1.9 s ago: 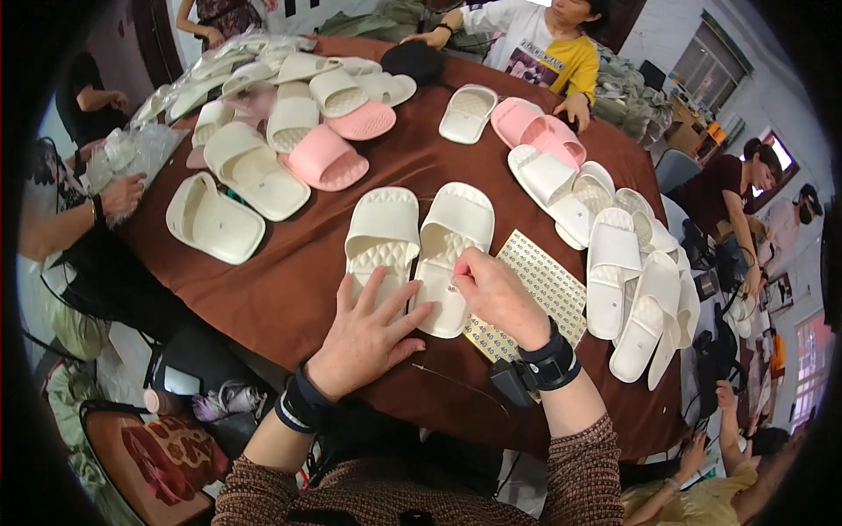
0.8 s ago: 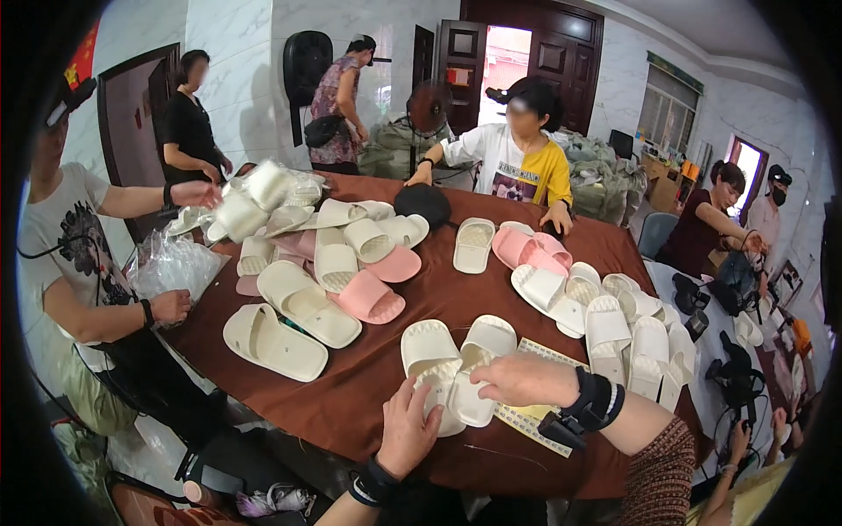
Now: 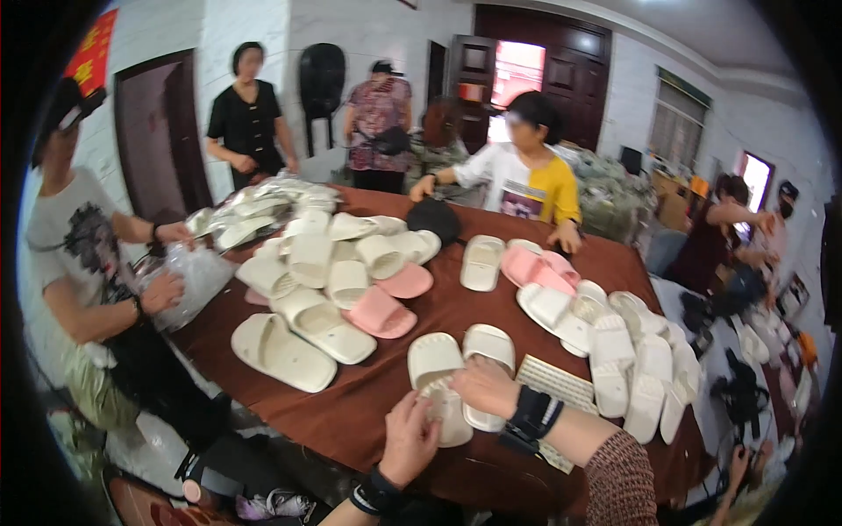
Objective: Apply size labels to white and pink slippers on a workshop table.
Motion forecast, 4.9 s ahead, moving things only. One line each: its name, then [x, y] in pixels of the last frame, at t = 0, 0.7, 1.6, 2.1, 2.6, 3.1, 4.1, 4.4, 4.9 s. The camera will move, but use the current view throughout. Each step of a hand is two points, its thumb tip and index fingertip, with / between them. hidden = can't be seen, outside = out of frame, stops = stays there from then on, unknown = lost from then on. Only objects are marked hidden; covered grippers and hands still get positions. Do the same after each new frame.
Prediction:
white slipper with quilted footbed: [438, 385] [545, 341] [598, 369] stops
white slipper with quilted footbed: [488, 375] [576, 321] [637, 391] [631, 397] stops
large cream slipper: [324, 325] [324, 325] [324, 325] [324, 325] [324, 325] [324, 325] [324, 325] [324, 325] [309, 334]
left hand: [432, 422]/[426, 400] [417, 419]/[415, 402] [395, 400]/[388, 380] [403, 525]/[412, 463] unknown
right hand: [448, 387]/[461, 382] [538, 336]/[545, 328] [631, 330]/[632, 323] [601, 397]/[593, 375] [631, 445]/[612, 426] [636, 453]/[608, 433] [643, 416]/[613, 407] [642, 412]/[609, 405] [641, 406]/[608, 400]

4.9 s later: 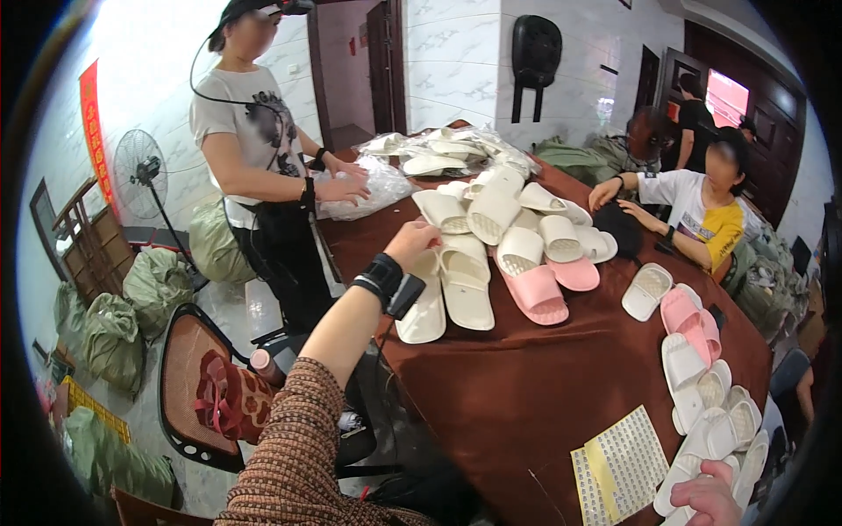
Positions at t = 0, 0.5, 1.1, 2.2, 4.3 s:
large cream slipper: [421, 296] [429, 288] [428, 290] [498, 347] [510, 363]
large cream slipper: [466, 279] [476, 242] [487, 236] [553, 385] [574, 396]
left hand: [433, 248]/[438, 240] [442, 210]/[448, 216] [454, 204]/[465, 205] [476, 280]/[464, 275] [487, 372]/[497, 349]
right hand: [703, 518]/[683, 494] [704, 506]/[682, 486] [693, 503]/[677, 480] [707, 505]/[685, 484] [592, 410]/[591, 411]

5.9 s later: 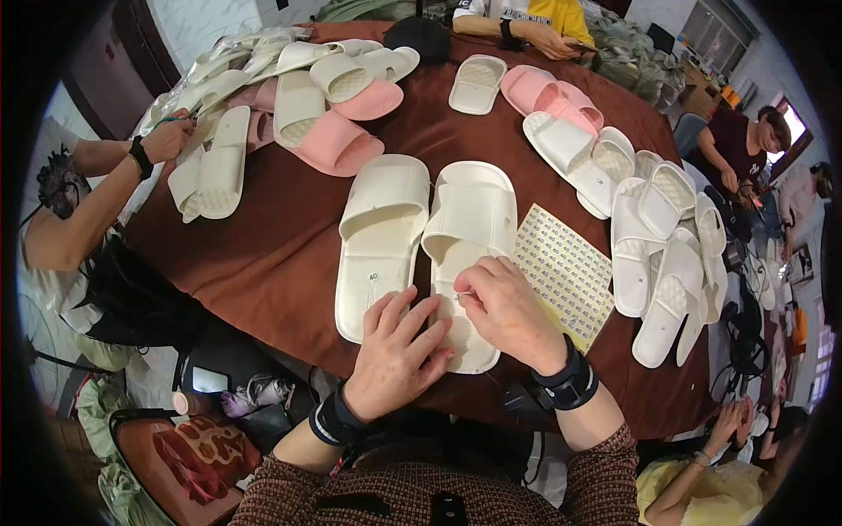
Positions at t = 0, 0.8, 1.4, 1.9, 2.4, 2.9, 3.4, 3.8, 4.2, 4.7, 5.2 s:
cream slipper with quilted footbed: [188, 174] [188, 174] [188, 174] [188, 174] [181, 189] [204, 178] [209, 191] [206, 208] [177, 210] [250, 231] [318, 279]
cream slipper with quilted footbed: [225, 162] [225, 162] [225, 162] [225, 162] [225, 162] [233, 164] [251, 174] [259, 188] [249, 187] [356, 206] [477, 183]
left hand: [441, 351]/[446, 322] [441, 352]/[445, 324] [443, 352]/[449, 322] [444, 353]/[446, 318] [209, 199]/[209, 196] [223, 158]/[215, 147] [242, 176]/[241, 171] [251, 209]/[248, 195] [241, 227]/[233, 208] [325, 245]/[321, 230] [385, 254]/[385, 217]
right hand: [466, 296]/[465, 290] [469, 296]/[470, 291] [468, 291]/[463, 277] [478, 288]/[480, 285] [497, 300]/[501, 294] [508, 306]/[512, 299] [505, 306]/[509, 295] [502, 301]/[510, 291] [505, 295]/[505, 296] [502, 268]/[501, 256] [526, 236]/[535, 177]

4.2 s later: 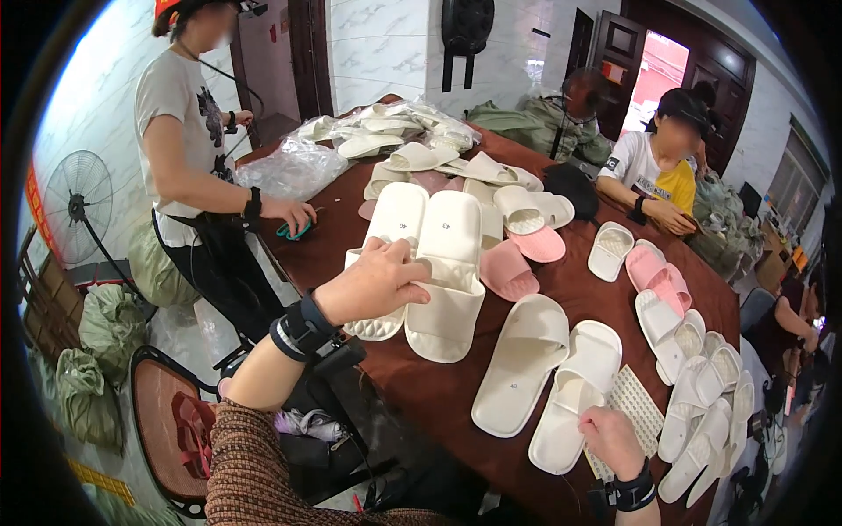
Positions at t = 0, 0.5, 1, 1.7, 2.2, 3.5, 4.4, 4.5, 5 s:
cream slipper with quilted footbed: [385, 260] [466, 318] [490, 371] [501, 354] [522, 369] [412, 300] stops
cream slipper with quilted footbed: [446, 275] [533, 331] [608, 342] [574, 398] [554, 393] [445, 300] stops
left hand: [426, 302]/[422, 283] [504, 351]/[503, 338] [534, 371]/[547, 346] [467, 308]/[471, 288] [502, 314]/[510, 324] [420, 300]/[425, 277] [530, 466]/[547, 442] stops
right hand: [585, 424]/[584, 425] [597, 403]/[598, 395] [627, 385]/[643, 346] [623, 398]/[614, 380] [599, 392]/[591, 370] [614, 415]/[609, 407] [580, 426]/[582, 419] stops

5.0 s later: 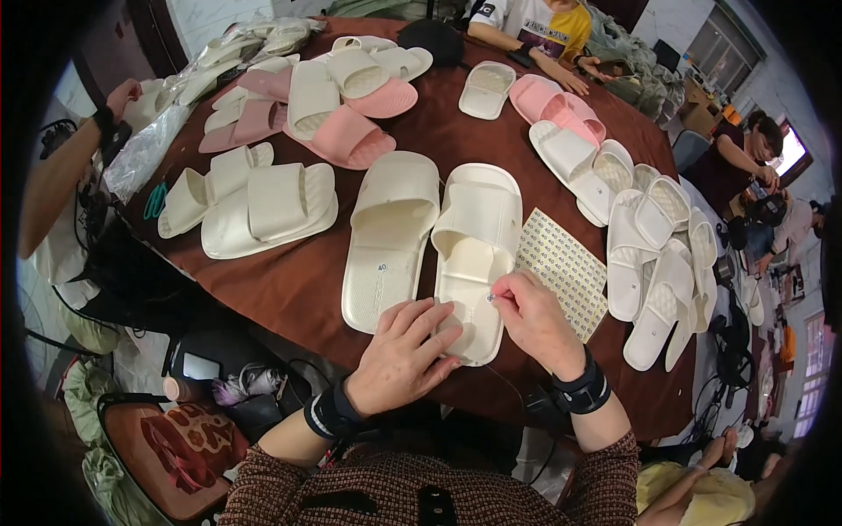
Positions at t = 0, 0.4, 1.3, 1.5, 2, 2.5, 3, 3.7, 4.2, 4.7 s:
left hand: [452, 362]/[459, 329] [452, 363]/[459, 329] [453, 361]/[456, 325] [450, 364]/[452, 326] [448, 361]/[449, 324] [453, 366]/[452, 326] [361, 324]/[363, 298] [443, 335]/[453, 313] stops
right hand: [499, 301]/[501, 292] [500, 300]/[503, 292] [476, 312]/[481, 305] [478, 305]/[484, 298] [485, 294]/[487, 286] [486, 304]/[487, 298] [500, 313]/[484, 299] [506, 319]/[492, 309] [486, 341]/[481, 325] [520, 321]/[517, 322]

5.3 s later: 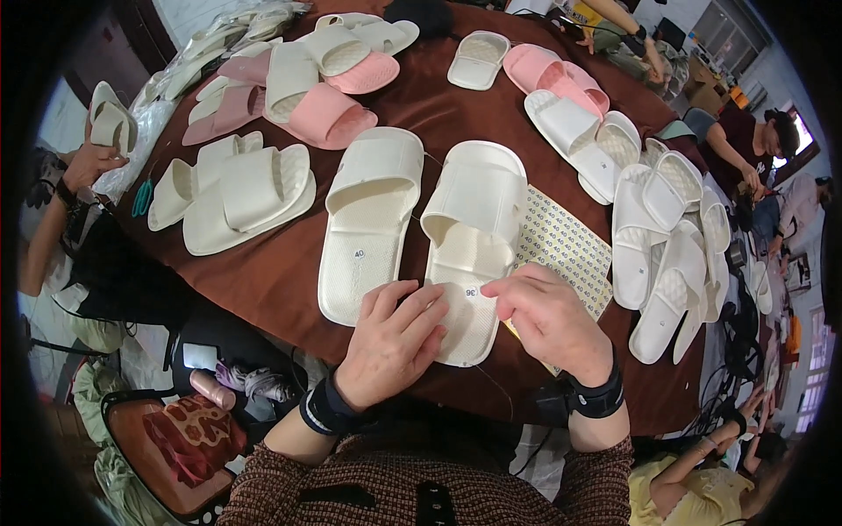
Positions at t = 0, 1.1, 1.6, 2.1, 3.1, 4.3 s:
left hand: [432, 330]/[444, 303] [400, 434]/[411, 398] unknown
right hand: [512, 310]/[494, 302] [516, 285]/[504, 285] [488, 288]/[481, 278] [480, 288]/[481, 282] [479, 295]/[477, 283] [481, 284]/[475, 275]

